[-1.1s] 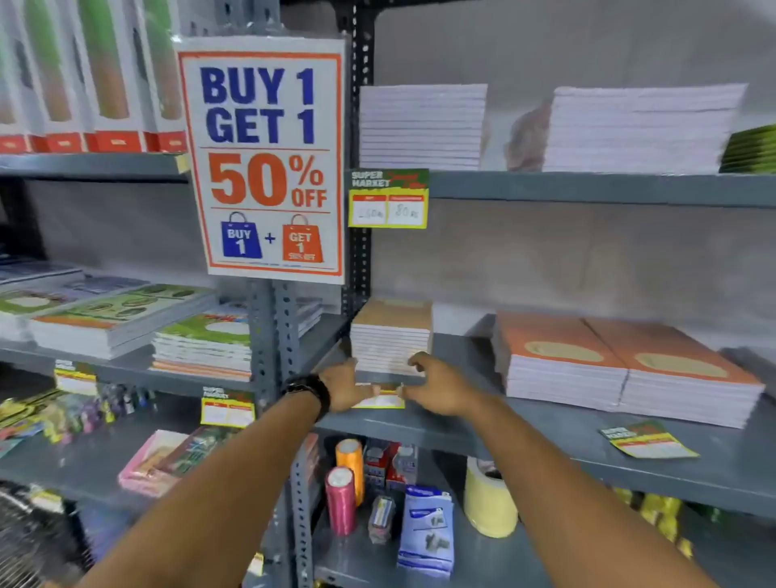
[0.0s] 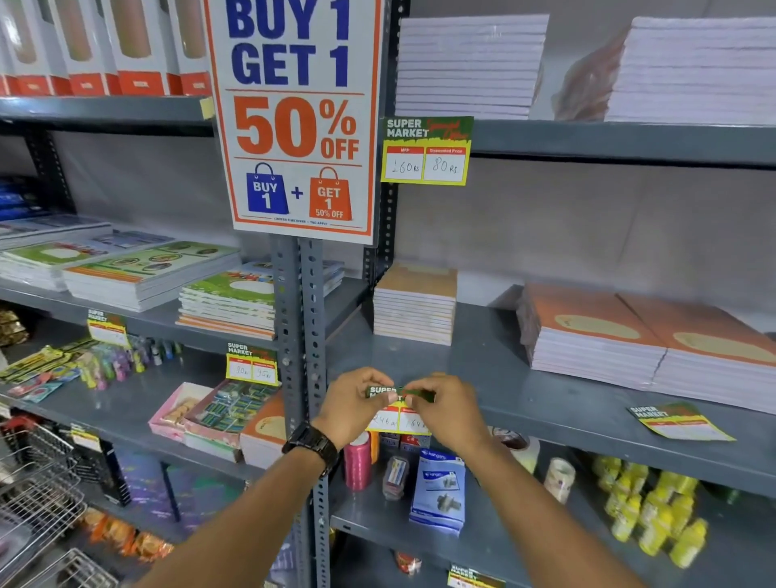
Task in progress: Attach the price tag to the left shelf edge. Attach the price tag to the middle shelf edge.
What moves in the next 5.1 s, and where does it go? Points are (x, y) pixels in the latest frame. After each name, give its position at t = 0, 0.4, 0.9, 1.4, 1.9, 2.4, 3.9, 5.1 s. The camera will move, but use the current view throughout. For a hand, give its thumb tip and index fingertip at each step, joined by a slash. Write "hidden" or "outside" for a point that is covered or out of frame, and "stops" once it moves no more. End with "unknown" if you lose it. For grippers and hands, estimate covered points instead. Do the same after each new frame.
yellow and green price tag: (398, 411) (394, 411) (391, 407) (390, 405) (397, 405) (384, 403) stops
yellow and green price tag: (680, 422) (680, 422) (680, 422) (680, 422) (680, 422) (680, 422) (678, 481) (673, 475)
left hand: (396, 397)/(393, 390) (391, 396)/(390, 389) (392, 392)/(392, 386) (381, 395)/(382, 393) (385, 390)/(385, 389) (524, 388)/(523, 372) (689, 466)/(690, 458) (679, 460)/(663, 451)
right hand: (409, 396)/(402, 387) (407, 392)/(400, 392) (409, 385)/(404, 390) (400, 393)/(406, 380) (411, 395)/(409, 384) (601, 396)/(594, 380) (717, 481)/(711, 477) (699, 475)/(713, 467)

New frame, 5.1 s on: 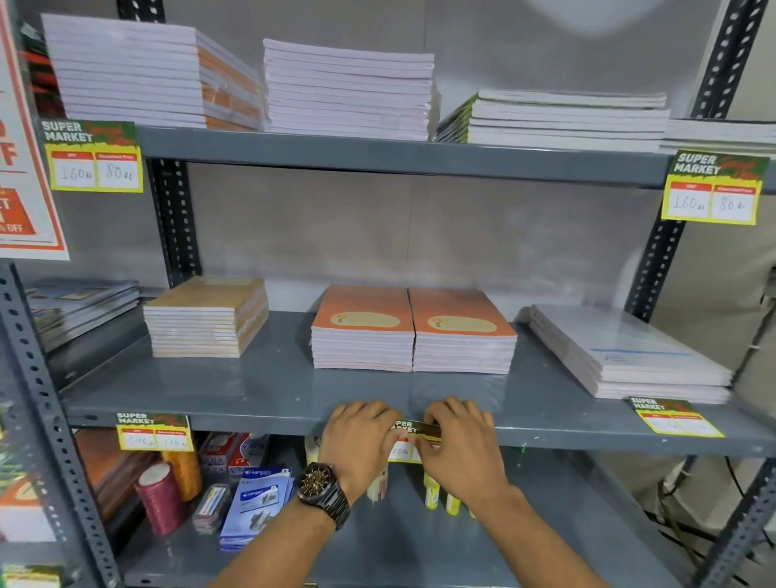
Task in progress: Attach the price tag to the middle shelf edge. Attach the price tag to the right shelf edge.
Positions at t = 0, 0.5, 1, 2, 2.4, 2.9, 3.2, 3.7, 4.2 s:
yellow and green price tag: (674, 417) (674, 417) (674, 417) (665, 417) (649, 416) (669, 422) (675, 454) (666, 463) (664, 455)
left hand: (401, 429)/(396, 424) (396, 430)/(396, 417) (406, 437)/(395, 424) (668, 405)/(659, 402) (663, 405)/(648, 396) (673, 405)/(683, 399) (701, 438)/(694, 434) (689, 444)/(677, 440) (684, 438)/(673, 439)
right hand: (418, 439)/(427, 430) (427, 433)/(428, 424) (429, 441)/(430, 428) (715, 410)/(707, 398) (696, 408)/(699, 401) (710, 407)/(712, 401) (717, 440)/(720, 439) (703, 450)/(707, 453) (701, 444)/(719, 447)

